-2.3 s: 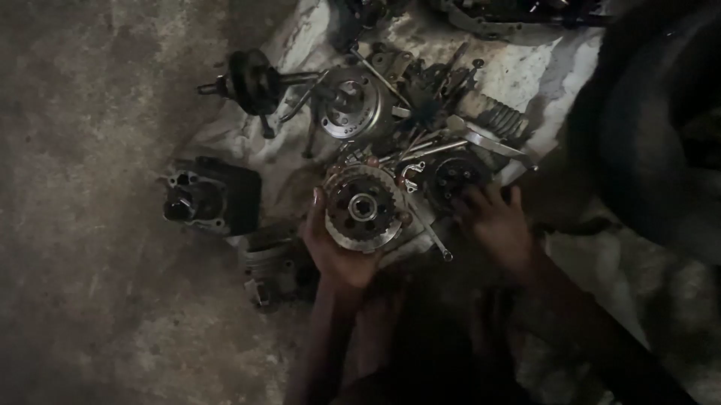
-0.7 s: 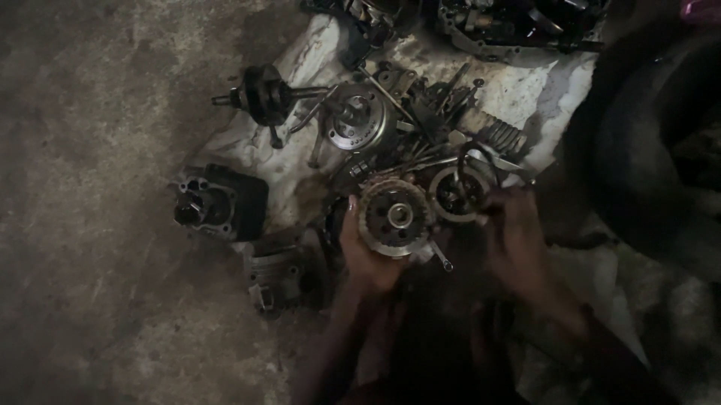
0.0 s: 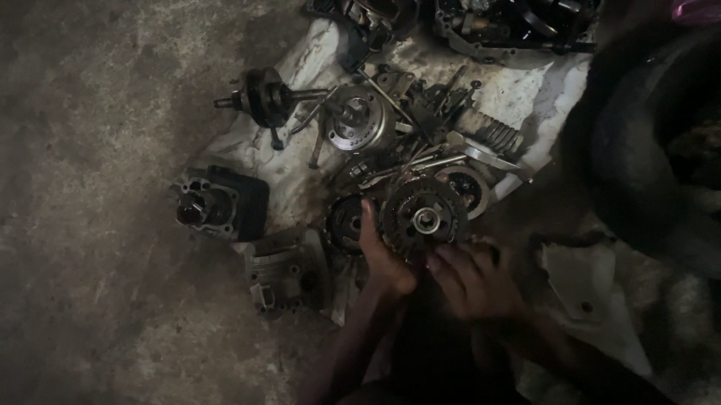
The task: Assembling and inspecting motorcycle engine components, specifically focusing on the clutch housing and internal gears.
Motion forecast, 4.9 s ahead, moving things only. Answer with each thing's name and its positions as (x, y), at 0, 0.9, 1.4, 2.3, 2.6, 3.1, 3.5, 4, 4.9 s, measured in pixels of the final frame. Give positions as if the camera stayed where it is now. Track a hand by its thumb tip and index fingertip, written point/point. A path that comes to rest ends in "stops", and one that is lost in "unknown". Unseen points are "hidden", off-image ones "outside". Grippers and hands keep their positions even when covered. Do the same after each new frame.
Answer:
round metal clutch hub: (426, 220) (373, 220) (375, 225) (395, 223) (392, 224) (386, 225) (396, 224) (399, 238) (404, 248)
dark clutch friction plate: (425, 217) (373, 219) (375, 224) (392, 223) (390, 223) (384, 228) hidden hidden hidden
shiny steel clutch plate: (460, 192) (455, 192) (454, 191) hidden hidden hidden (392, 236) (392, 250) (400, 250)
left hand: (363, 199)/(415, 187) (323, 208)/(356, 179) (333, 209)/(368, 189) (350, 204)/(385, 197) (349, 205)/(384, 196) (337, 208)/(371, 187) (339, 206)/(372, 179) (350, 212)/(401, 201) (351, 220)/(400, 205)
right hand: (441, 271)/(435, 254) (462, 230)/(453, 211) (464, 224)/(456, 207) (456, 220)/(443, 197) (465, 219)/(445, 195) (478, 209)/(476, 217) (430, 281)/(407, 262) (399, 301)/(406, 209) (423, 305)/(400, 191)

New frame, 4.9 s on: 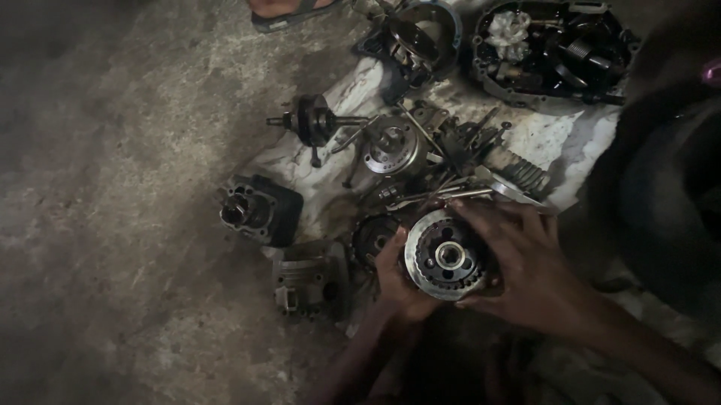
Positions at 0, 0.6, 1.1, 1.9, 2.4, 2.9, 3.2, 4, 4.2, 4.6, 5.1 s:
round metal clutch hub: (448, 255) (451, 256) (453, 259) (452, 256) (452, 256) (416, 239) (400, 237) (397, 238) (401, 239) (403, 243) (411, 232)
shiny steel clutch plate: (447, 254) (447, 255) (449, 257) (447, 257) (447, 254) (416, 240) (401, 239) (396, 240) (400, 240) (401, 245) (409, 234)
dark clutch friction plate: (482, 219) (482, 219) (482, 219) (482, 219) (482, 219) (482, 219) (477, 225) (475, 225) (475, 220) (482, 223) (500, 195)
left hand: (400, 226)/(446, 218) (401, 225)/(446, 219) (403, 226)/(450, 222) (400, 228)/(445, 221) (403, 231)/(440, 224) (370, 222)/(423, 207) (366, 226)/(392, 202) (359, 223)/(400, 199) (362, 224)/(403, 203) (366, 229)/(405, 207) (365, 209)/(409, 198)
right hand: (461, 311)/(455, 200) (461, 313)/(458, 205) (464, 318)/(458, 205) (445, 312)/(472, 208) (443, 308)/(481, 213) (533, 263)/(529, 243) (477, 261)/(480, 244) (479, 256)/(475, 231) (486, 258)/(478, 228) (491, 262)/(492, 239) (502, 248)/(508, 219)

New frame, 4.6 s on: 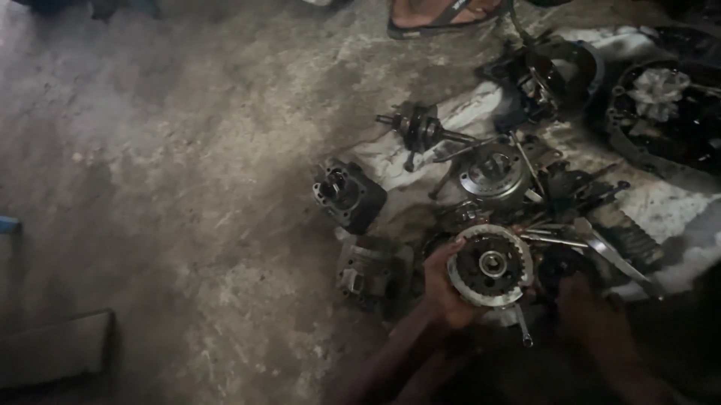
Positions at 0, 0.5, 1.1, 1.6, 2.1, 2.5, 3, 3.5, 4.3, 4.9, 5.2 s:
round metal clutch hub: (492, 263) (502, 256) (569, 277) (569, 276) (531, 309) (456, 364) (461, 355) (477, 335) (487, 350) (494, 341) (512, 294)
dark clutch friction plate: (566, 273) (610, 249) (569, 271) (567, 273) (532, 304) (457, 361) (463, 351) (478, 332) (488, 347) (494, 339) (512, 294)
shiny steel clutch plate: hidden (563, 266) (563, 266) (563, 266) (563, 266) (556, 269) (565, 262) (568, 267) (578, 265) (610, 259) (580, 265)
left hand: (459, 238)/(504, 229) (461, 219)/(510, 222) (522, 232)/(564, 243) (526, 238)/(576, 243) (495, 271)/(532, 280) (423, 332)/(447, 335) (432, 329)/(451, 326) (447, 304)/(481, 303) (458, 316)/(489, 318) (464, 304)/(493, 305) (476, 263)/(505, 264)
right hand: (562, 317)/(569, 294) (592, 304)/(608, 276) (564, 337)/(565, 302) (618, 328)/(632, 295) (637, 310)/(639, 300) (562, 300)/(569, 282) (558, 294)/(559, 286) (558, 296)/(571, 282) (582, 300)/(580, 283) (585, 295)/(599, 275) (579, 327)/(568, 293)

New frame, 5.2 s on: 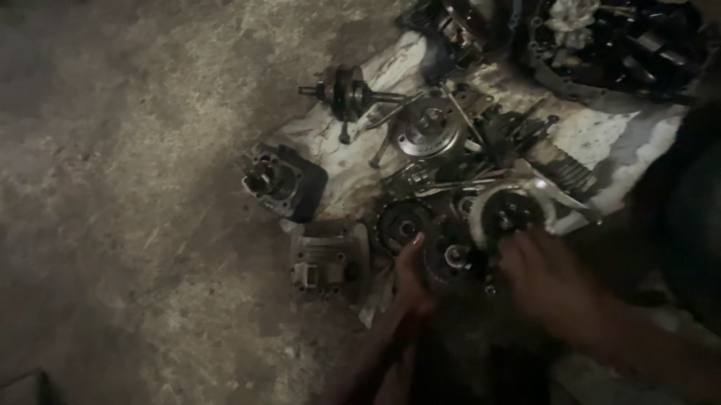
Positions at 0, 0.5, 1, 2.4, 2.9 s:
round metal clutch hub: (457, 256) (484, 253) (488, 259) (498, 265) (497, 267)
shiny steel clutch plate: (513, 216) (488, 250) (488, 255) (495, 260) (495, 263)
left hand: (420, 233)/(447, 229) (439, 228)/(473, 224) (442, 229)/(483, 222) (440, 227)/(489, 221) (444, 233)/(480, 217)
right hand: (519, 276)/(505, 246) (508, 313)/(487, 273) (487, 313)/(502, 209) (489, 315)/(531, 208) (492, 317)/(526, 215)

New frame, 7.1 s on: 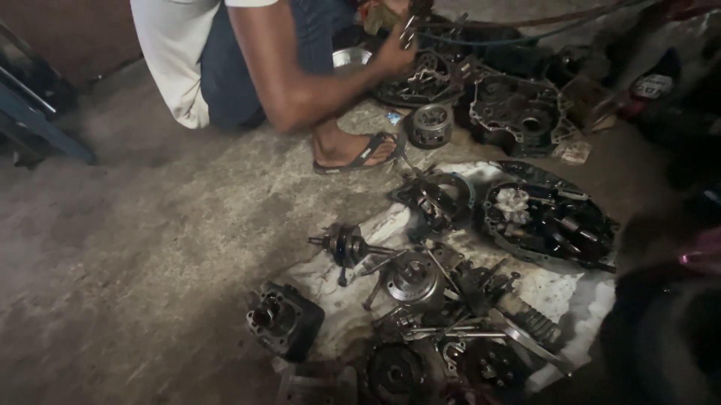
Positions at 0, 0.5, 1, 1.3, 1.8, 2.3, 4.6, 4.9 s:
round metal clutch hub: hidden hidden (440, 370) (460, 360) (457, 380) (455, 381) hidden (474, 381)
shiny steel clutch plate: hidden hidden (494, 389) (458, 360) (454, 375) (452, 376) hidden (471, 381)

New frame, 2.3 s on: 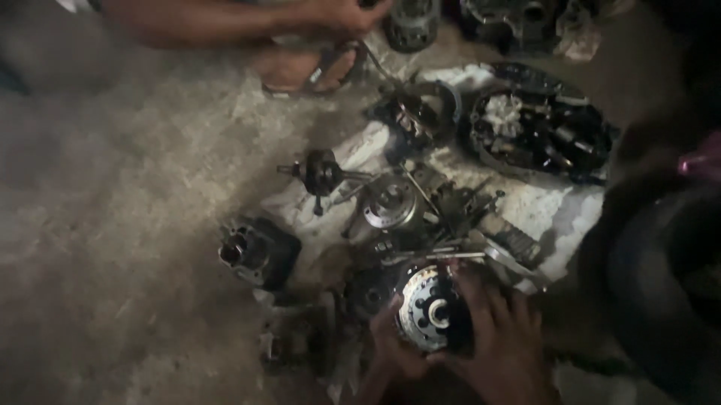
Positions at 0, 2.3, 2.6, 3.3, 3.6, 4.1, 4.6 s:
round metal clutch hub: (439, 313) hidden (459, 311) (465, 313) (465, 311) (454, 317) (459, 320)
shiny steel clutch plate: (436, 308) hidden (456, 311) (463, 310) (460, 309) (451, 314) (454, 320)

